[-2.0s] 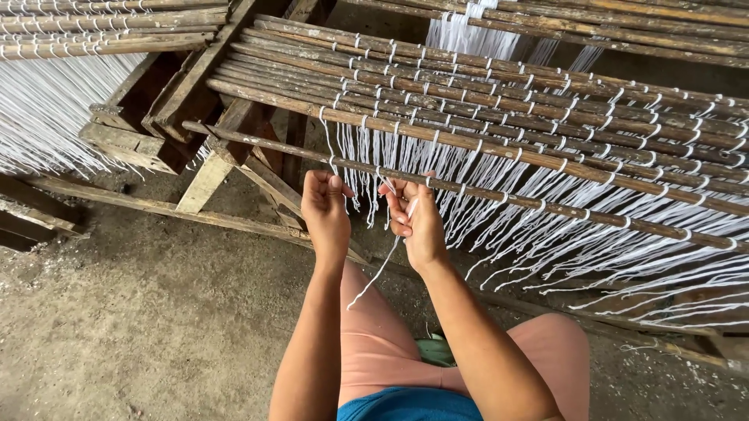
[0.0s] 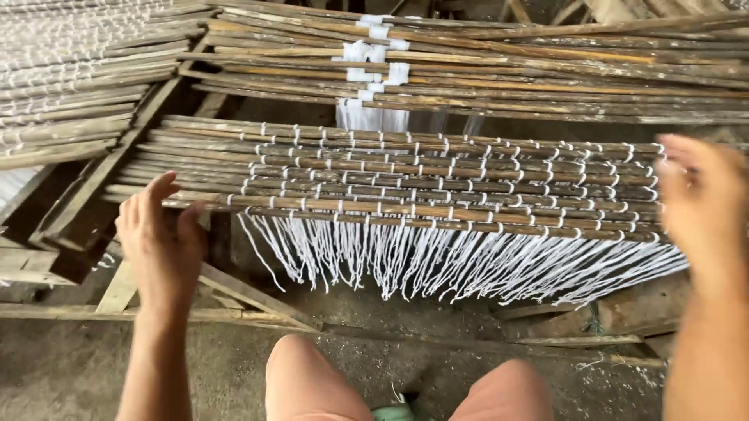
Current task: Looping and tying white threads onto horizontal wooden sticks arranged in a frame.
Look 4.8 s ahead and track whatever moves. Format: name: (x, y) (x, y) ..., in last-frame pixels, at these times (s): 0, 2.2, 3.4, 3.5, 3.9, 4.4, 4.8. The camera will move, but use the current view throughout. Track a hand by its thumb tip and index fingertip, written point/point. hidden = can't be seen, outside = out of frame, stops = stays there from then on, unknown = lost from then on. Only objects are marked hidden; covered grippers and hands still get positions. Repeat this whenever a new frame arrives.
long thin wooden stick: (427, 109) (407, 240) (423, 262) stops
bundle of white threads: hidden (349, 288) (401, 297) (394, 291) (378, 295) (380, 295) (376, 291)
left hand: (199, 200)/(174, 178) (352, 242)/(361, 250) (402, 296)/(406, 299) (392, 290)/(397, 291) (377, 296)/(389, 294) (375, 298)/(385, 294) (377, 289)/(385, 287)

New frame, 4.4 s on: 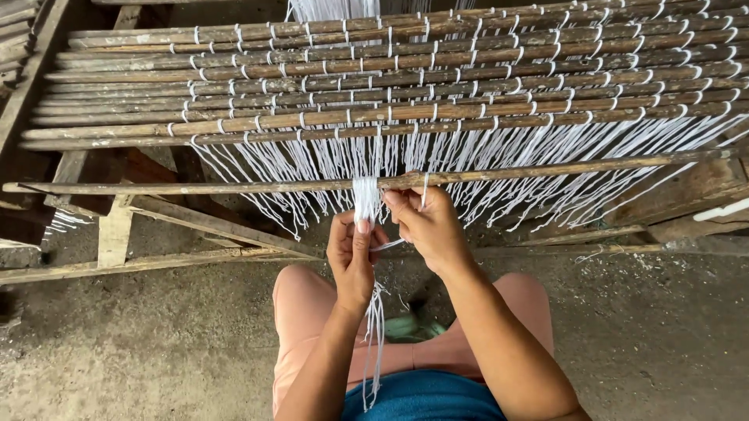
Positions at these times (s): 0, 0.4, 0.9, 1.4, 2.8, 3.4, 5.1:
bundle of white threads: (365, 220) (360, 215) (348, 217) (347, 220) (356, 235) (352, 234) hidden
left hand: (360, 223)/(370, 218) (360, 213)/(370, 210) (353, 220)/(360, 219) (354, 221)/(357, 223) (381, 245)/(380, 249) (370, 243)/(372, 244) unknown
right hand: (387, 197)/(384, 189) (397, 193)/(389, 194) (425, 187)/(425, 177) (385, 201)/(385, 195) (378, 245)/(381, 230) (382, 231)/(381, 228) (468, 180)/(457, 187)

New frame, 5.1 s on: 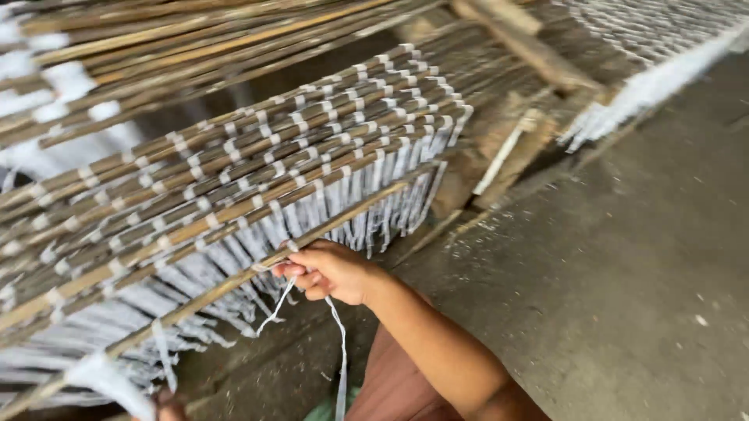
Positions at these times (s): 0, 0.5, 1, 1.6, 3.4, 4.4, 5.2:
bundle of white threads: hidden hidden (134, 390) (163, 380) (97, 401) (135, 382) (140, 388)
right hand: (290, 259)/(284, 269) (456, 152)/(446, 164) (438, 203)/(423, 214) (143, 373)/(145, 354) (431, 178)/(403, 176) (185, 333)/(174, 330) (161, 357)/(143, 367)

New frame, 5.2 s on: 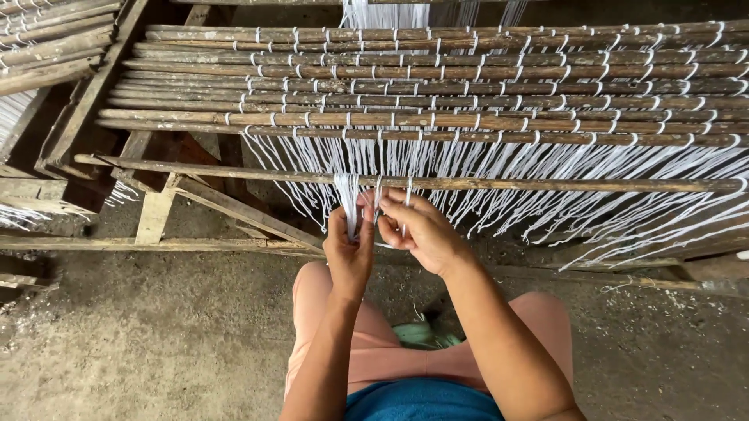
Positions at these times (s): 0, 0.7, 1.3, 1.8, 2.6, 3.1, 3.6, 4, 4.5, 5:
bundle of white threads: (349, 213) (328, 200) (332, 203) (325, 203) (340, 203) (351, 201) (352, 201) (342, 199) stops
left hand: (369, 216)/(362, 212) (340, 211)/(345, 218) (343, 214)/(349, 211) (334, 211)/(340, 215) (344, 222)/(354, 220) (347, 212)/(356, 207) (352, 211)/(357, 207) (345, 212)/(350, 213) (349, 211)/(348, 210) (348, 211)/(347, 221)
right hand: (381, 199)/(365, 199) (580, 190)/(567, 205) (575, 203)/(553, 208) (625, 199)/(608, 200) (491, 255)/(488, 265) (364, 190)/(360, 183) (392, 187)/(376, 192) (424, 192)/(417, 182) (530, 188)/(516, 195) (575, 185)/(555, 202)

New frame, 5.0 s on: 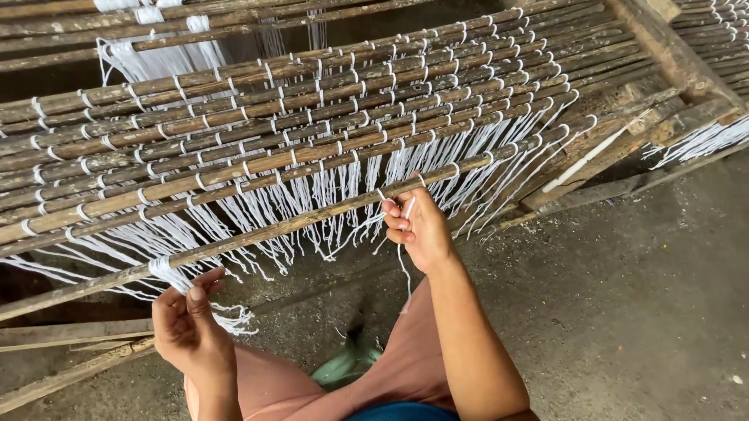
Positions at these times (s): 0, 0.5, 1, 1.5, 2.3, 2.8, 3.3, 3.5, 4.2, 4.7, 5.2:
bundle of white threads: (178, 281) (184, 280) (191, 270) (186, 271) (188, 274) (175, 278) (179, 275) (183, 273) (185, 271) (184, 272) (162, 274)
left hand: (193, 292)/(198, 302) (196, 296)/(195, 300) (185, 284)/(197, 279) (181, 286)/(197, 279) (186, 289)/(199, 280) (180, 290)/(194, 286) (189, 290)/(198, 284) (189, 289)/(200, 284) (190, 284)/(201, 279) (178, 295)/(193, 282) (145, 293)/(158, 284)
right hand: (410, 183)/(401, 202) (376, 236)/(364, 252) (258, 302)/(258, 312) (239, 232)/(232, 236) (240, 256)/(241, 253) (291, 228)/(289, 239) (324, 198)/(307, 215) (346, 205)/(326, 220) (320, 254)/(320, 270) (326, 345)/(338, 346) (207, 256)/(207, 257)

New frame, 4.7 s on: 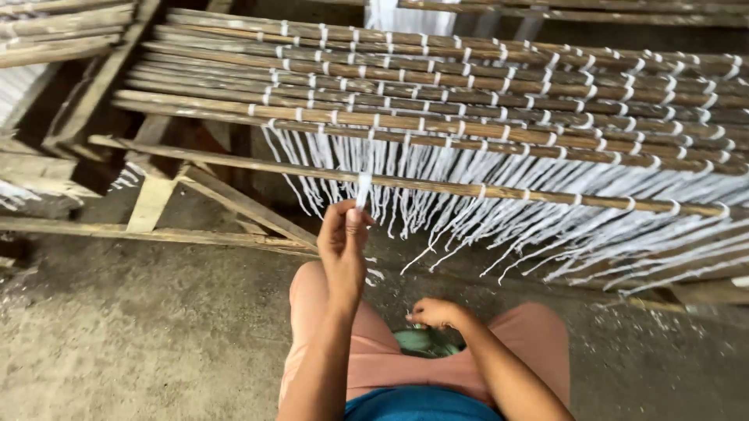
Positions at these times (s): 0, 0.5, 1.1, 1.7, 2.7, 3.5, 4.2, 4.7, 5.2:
bundle of white threads: (362, 196) (351, 190) (334, 193) (310, 182) (323, 190) (305, 187) (319, 214) (318, 219) (313, 222)
left hand: (351, 212)/(363, 208) (336, 198)/(344, 197) (330, 206)/(337, 205) (315, 197)/(321, 195) (323, 206)/(324, 200) (289, 197)/(301, 196) (324, 237)/(328, 232) (315, 245)/(323, 239) (312, 252)/(319, 247)
right hand: (408, 318)/(418, 325) (379, 192)/(378, 193) (362, 206)/(367, 194) (415, 186)/(394, 194) (359, 271)/(370, 286) (348, 185)/(347, 188) (337, 204)/(338, 194) (321, 246)/(329, 263) (306, 202)/(308, 198)

